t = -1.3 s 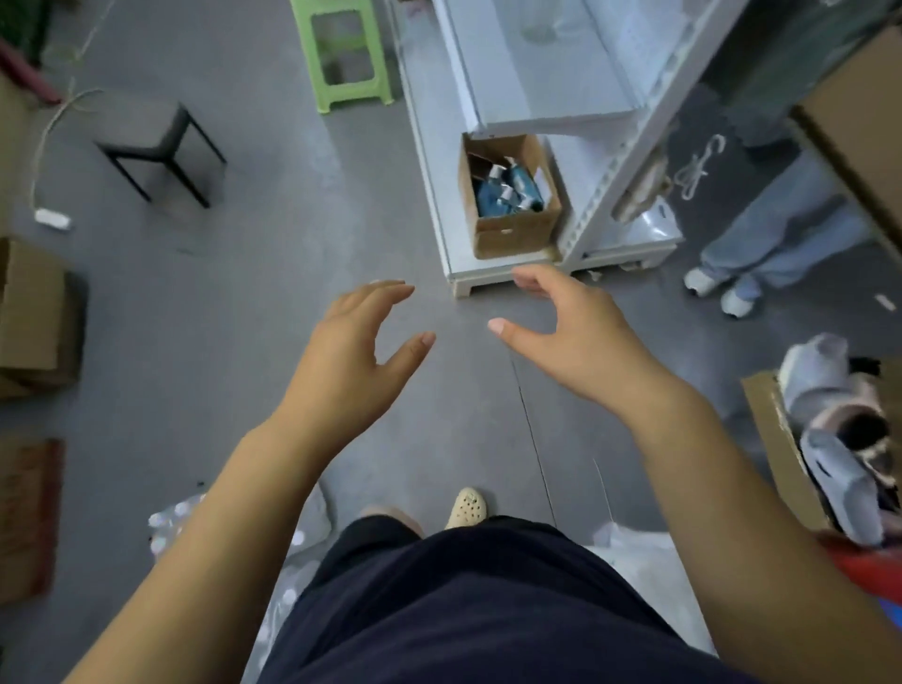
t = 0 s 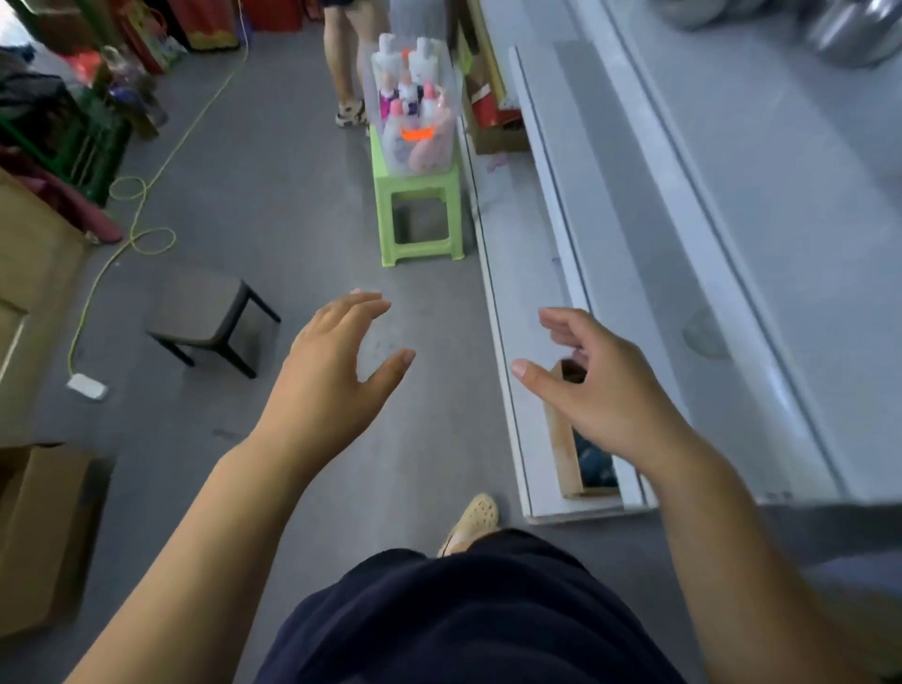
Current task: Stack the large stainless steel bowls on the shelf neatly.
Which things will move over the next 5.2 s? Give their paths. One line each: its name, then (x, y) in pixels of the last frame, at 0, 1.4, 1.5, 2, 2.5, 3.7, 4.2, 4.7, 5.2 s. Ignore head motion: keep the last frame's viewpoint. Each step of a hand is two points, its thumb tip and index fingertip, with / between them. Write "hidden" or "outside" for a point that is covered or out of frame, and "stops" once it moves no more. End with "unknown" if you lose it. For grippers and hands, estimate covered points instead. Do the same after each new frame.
large stainless steel bowl: hidden outside outside outside (806, 32) (768, 6) (769, 6) (736, 41) (730, 37)
left hand: (409, 350)/(386, 301) (719, 79)/(747, 50) (733, 78)/(754, 53) (732, 85)/(746, 60) (734, 30)/(755, 13) (723, 40)/(740, 9) (724, 43)/(745, 9) (722, 42)/outside (723, 30)/(743, 7)
right hand: (518, 362)/(537, 306) (827, 132)/outside (865, 121)/outside outside (779, 92)/(810, 97) (834, 31)/(871, 33) outside (805, 21)/(839, 15) (762, 3)/(885, 7)

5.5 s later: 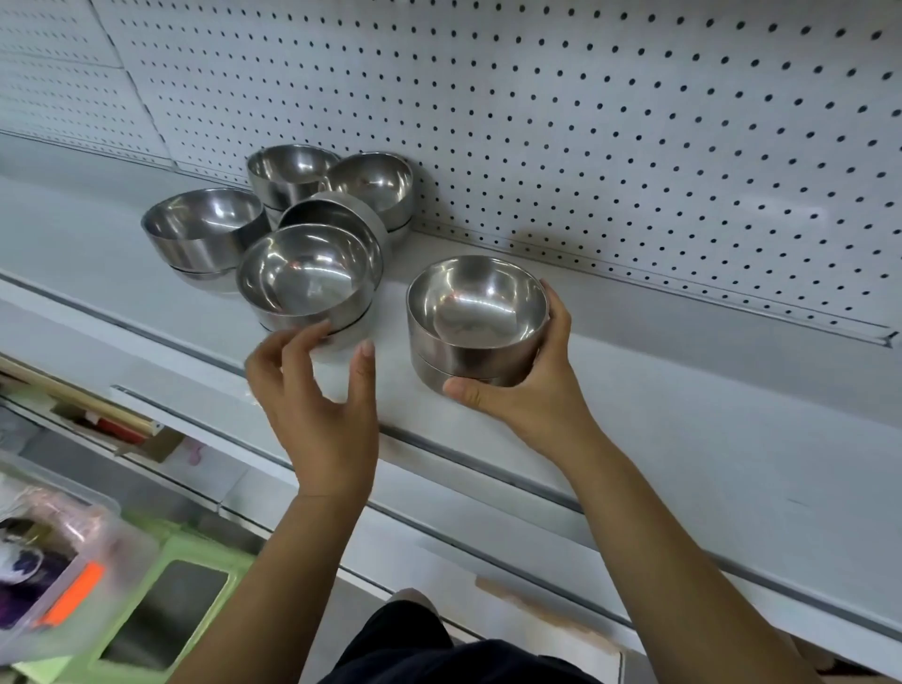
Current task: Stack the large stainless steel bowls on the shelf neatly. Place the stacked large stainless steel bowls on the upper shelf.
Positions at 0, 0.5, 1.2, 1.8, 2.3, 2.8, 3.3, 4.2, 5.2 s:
large stainless steel bowl: (472, 378) (471, 386) (471, 387) (473, 390) (481, 383) (480, 381) (535, 404) outside hidden
large stainless steel bowl: (476, 316) (476, 319) (480, 325) (477, 363) (486, 359) (487, 359) (546, 384) outside hidden
large stainless steel bowl: (306, 276) (308, 275) (408, 244) (481, 287) (492, 283) (495, 280) (584, 299) hidden hidden
left hand: (368, 344)/(329, 324) (336, 318)/(298, 308) (382, 297)/(359, 270) (456, 334)/(434, 294) (391, 271)/(371, 248) (458, 296)/(434, 239) (522, 308)/(531, 241) unknown
right hand: (446, 394)/(526, 282) (454, 396)/(520, 289) (456, 402)/(519, 286) (454, 400)/(528, 290) (464, 394)/(541, 288) (456, 395)/(544, 286) (511, 409)/(637, 327) outside unknown

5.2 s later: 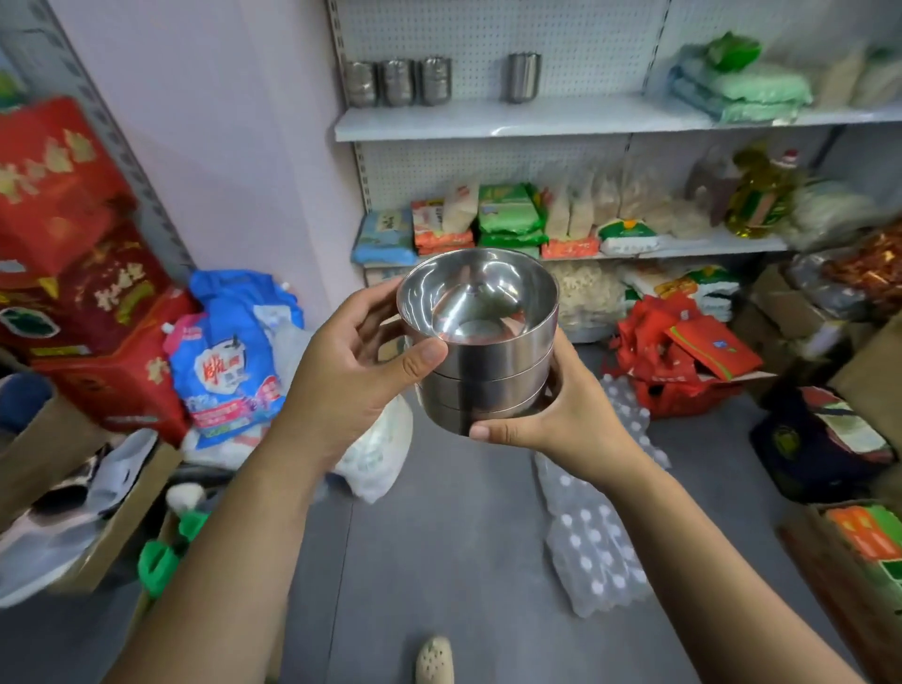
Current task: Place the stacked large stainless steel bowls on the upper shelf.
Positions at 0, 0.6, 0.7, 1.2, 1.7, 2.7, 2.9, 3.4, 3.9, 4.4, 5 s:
large stainless steel bowl: (479, 417) (466, 237) (480, 214) (533, 154) (546, 112) (564, 86) (570, 86) (568, 81) (562, 82) (562, 85) (561, 77)
large stainless steel bowl: (481, 391) (469, 221) (482, 198) (535, 141) (549, 102) (565, 79) (572, 79) (569, 75) (564, 75) (562, 78) (562, 69)
large stainless steel bowl: (478, 310) (469, 163) (482, 143) (539, 97) (555, 62) (569, 50) (575, 52) (572, 50) (568, 52) stops
left hand: (444, 336)/(416, 275) (448, 182)/(439, 159) (460, 165)/(450, 145) (520, 116)/(505, 102) (543, 76)/(539, 62) (554, 66)/(554, 60) (559, 66)/(560, 63) (559, 62)/(555, 66) (553, 63)/(553, 63) (548, 76)/(549, 61) (517, 112)/(506, 104)
right hand: (473, 424)/(506, 309) (468, 254)/(493, 198) (480, 236)/(500, 183) (532, 173)/(546, 139) (544, 128)/(564, 106) (556, 96)/(579, 75) (562, 97)/(583, 75) (557, 91)/(575, 72) (552, 91)/(570, 75) (555, 92)/(569, 81) (534, 113)/(540, 102)

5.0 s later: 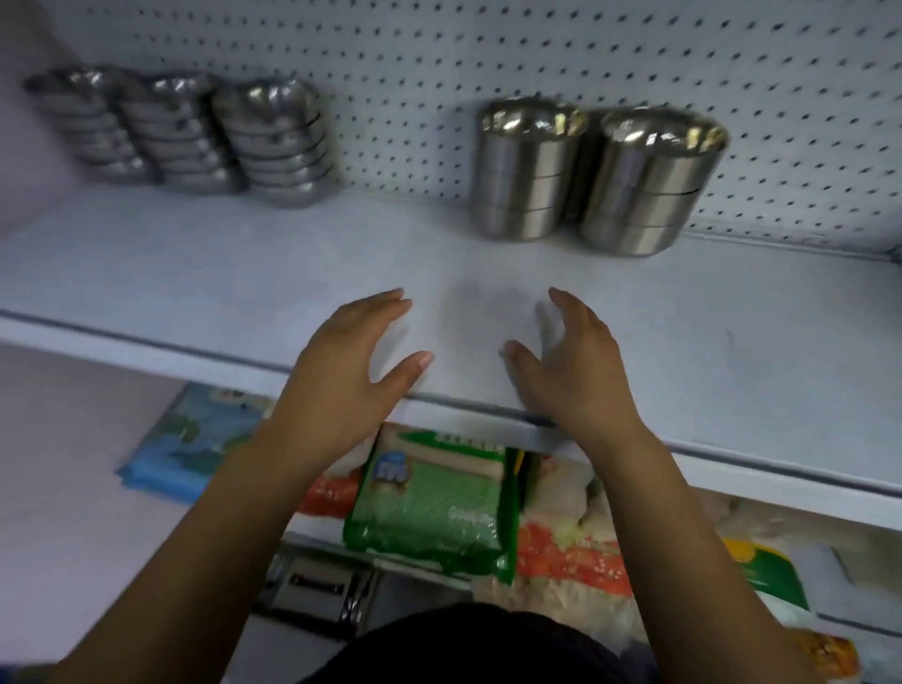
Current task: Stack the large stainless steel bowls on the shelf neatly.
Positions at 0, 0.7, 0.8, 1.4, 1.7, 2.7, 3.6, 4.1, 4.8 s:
left hand: (415, 366)/(396, 313) outside outside unknown
right hand: (499, 345)/(542, 291) outside outside unknown

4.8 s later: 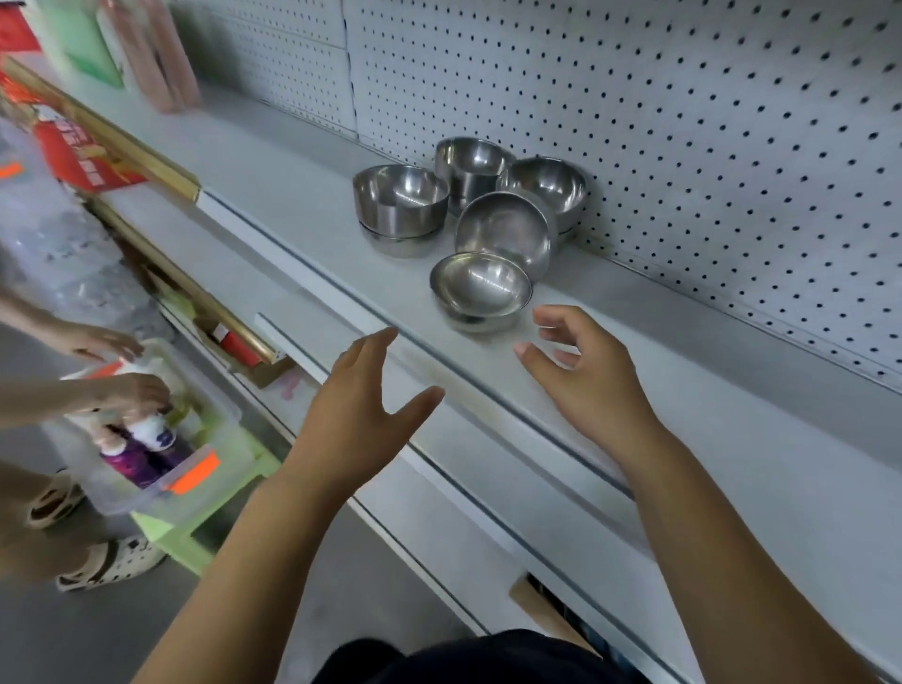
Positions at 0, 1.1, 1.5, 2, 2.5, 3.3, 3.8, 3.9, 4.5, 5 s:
large stainless steel bowl: (505, 231) (500, 230) (536, 252) (623, 328) (617, 351) (483, 287) (471, 271) (467, 266) stops
small stainless steel bowl: (481, 290) (466, 283) (458, 280) (504, 257) (567, 261) (508, 219) stops
large stainless steel bowl: (545, 189) (545, 189) (545, 189) (545, 189) (545, 189) (545, 189) (545, 189) (545, 189) (537, 197) (514, 182)
left hand: (442, 384)/(396, 316) (439, 320)/(460, 275) (432, 322)/(457, 272) (500, 292)/(509, 242) (556, 296)/(560, 239) (461, 330)/(466, 232) (468, 311)/(444, 225) (469, 305)/(439, 218) (473, 298)/(438, 221) (464, 300)/(448, 224)
right hand: (522, 342)/(530, 312) (524, 229)/(540, 230) (570, 249)/(583, 265) (676, 326)/(661, 371) (676, 342)/(661, 395) (535, 255)/(523, 300) (517, 203)/(581, 160) (510, 210)/(585, 153) (504, 223)/(572, 150) (478, 217)/(547, 132)

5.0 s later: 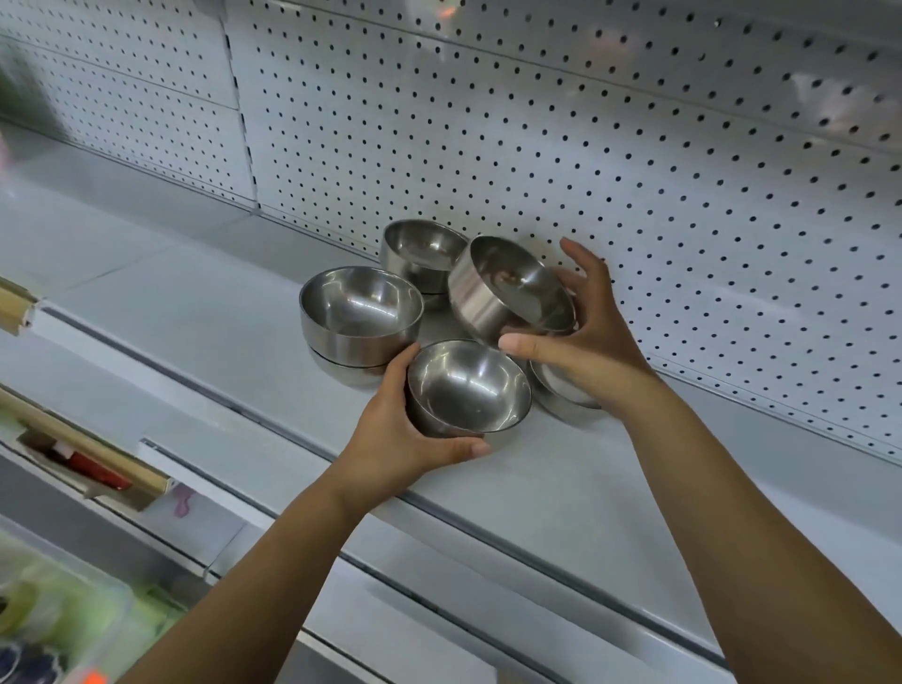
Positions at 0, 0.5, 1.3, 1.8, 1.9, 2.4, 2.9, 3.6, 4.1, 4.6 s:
large stainless steel bowl: (468, 391) (445, 432) (455, 437) (453, 441) (457, 436) (454, 436) (453, 434) (449, 439) (451, 443) (460, 435)
large stainless steel bowl: (510, 293) (488, 369) (482, 371) (481, 375) (483, 375) (482, 375) (482, 376) (469, 409) stops
large stainless steel bowl: (361, 315) (361, 315) (361, 315) (361, 315) (361, 315) (360, 313) (357, 271) (485, 330) (497, 347) (509, 348)
left hand: (485, 451)/(436, 346) (431, 377)/(443, 347) (424, 379)/(434, 356) (395, 388)/(398, 374) (359, 379)/(347, 369) (371, 358)/(313, 288) (363, 321)/(310, 272) (447, 374)/(436, 302) (449, 386)/(454, 312) (413, 262)/(403, 244)
right hand: (496, 355)/(551, 245) (474, 436)/(530, 311) (458, 428)/(542, 316) (445, 442)/(552, 343) (437, 448)/(546, 357) (431, 437)/(528, 373) (432, 439)/(526, 371) (432, 444)/(524, 370) (433, 442)/(525, 375) (433, 439)/(529, 379)

